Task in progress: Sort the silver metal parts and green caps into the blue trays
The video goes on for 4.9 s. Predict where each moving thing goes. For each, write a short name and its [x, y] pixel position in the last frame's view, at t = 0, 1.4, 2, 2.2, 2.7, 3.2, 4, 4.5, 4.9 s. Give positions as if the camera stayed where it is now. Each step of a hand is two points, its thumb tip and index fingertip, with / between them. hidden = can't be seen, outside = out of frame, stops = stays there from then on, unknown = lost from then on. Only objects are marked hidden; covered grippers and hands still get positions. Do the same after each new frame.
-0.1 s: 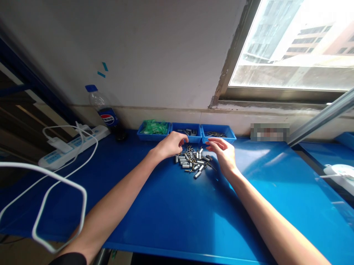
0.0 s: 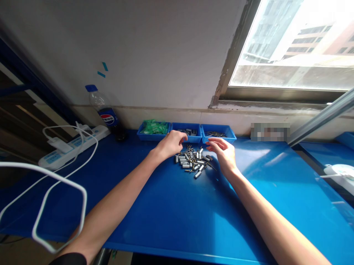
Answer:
left hand: [179, 145]/[188, 142] [183, 148]/[192, 146] [197, 144]/[195, 142] [196, 146]/[196, 145] [178, 152]/[183, 149] [179, 149]/[185, 149] [196, 149]/[198, 143] [183, 154]/[188, 152] [182, 152]/[188, 151]
right hand: [210, 142]/[208, 140] [212, 140]/[211, 138] [201, 145]/[199, 143] [201, 147]/[200, 144] [212, 140]/[214, 133] [210, 142]/[210, 137] [199, 148]/[197, 146] [209, 142]/[211, 133] [208, 143]/[208, 136]

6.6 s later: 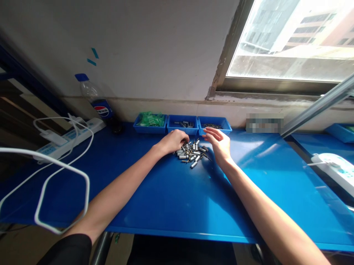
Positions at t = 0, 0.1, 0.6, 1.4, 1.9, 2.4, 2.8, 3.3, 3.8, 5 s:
small dark metal screw: hidden hidden [191, 132] [206, 127] hidden hidden hidden hidden hidden hidden
small dark metal screw: hidden hidden hidden hidden hidden hidden hidden hidden [187, 135] [196, 136]
left hand: [183, 141]/[189, 143] [183, 141]/[189, 142] [190, 133]/[192, 131] [185, 141]/[187, 139] [182, 141]/[186, 141] [192, 136]/[193, 134] [186, 140]/[188, 138] [179, 143]/[186, 141] [183, 138]/[190, 135] [193, 138]/[191, 137]
right hand: [207, 133]/[206, 129] [207, 133]/[206, 130] [200, 137]/[198, 134] [206, 133]/[207, 127] [206, 133]/[205, 129] [198, 137]/[197, 132] [201, 135]/[201, 131] [204, 134]/[205, 128] [203, 135]/[203, 130] [200, 136]/[199, 133]

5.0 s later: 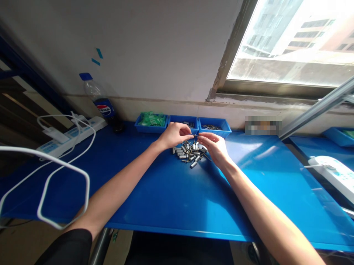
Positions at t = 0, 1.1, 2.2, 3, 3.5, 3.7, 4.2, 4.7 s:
left hand: [194, 138]/[192, 137] [182, 143]/[186, 143] [192, 138]/[192, 136] [179, 142]/[187, 141] [191, 138]/[191, 138] [195, 139]/[192, 137] [192, 141]/[192, 140] [179, 144]/[184, 142]
right hand: [200, 137]/[200, 134] [204, 134]/[203, 131] [197, 139]/[196, 136] [205, 134]/[206, 128] [202, 136]/[201, 132] [199, 138]/[197, 134] [198, 139]/[197, 136] [208, 132]/[208, 125]

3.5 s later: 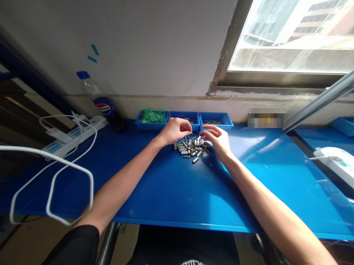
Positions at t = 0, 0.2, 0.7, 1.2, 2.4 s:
left hand: [193, 134]/[192, 133] [196, 134]/[193, 133] [194, 137]/[193, 135] [180, 140]/[186, 138] [198, 135]/[192, 133]
right hand: [203, 131]/[202, 127] [200, 133]/[198, 130] [200, 134]/[198, 131] [209, 127]/[209, 120] [198, 133]/[197, 131]

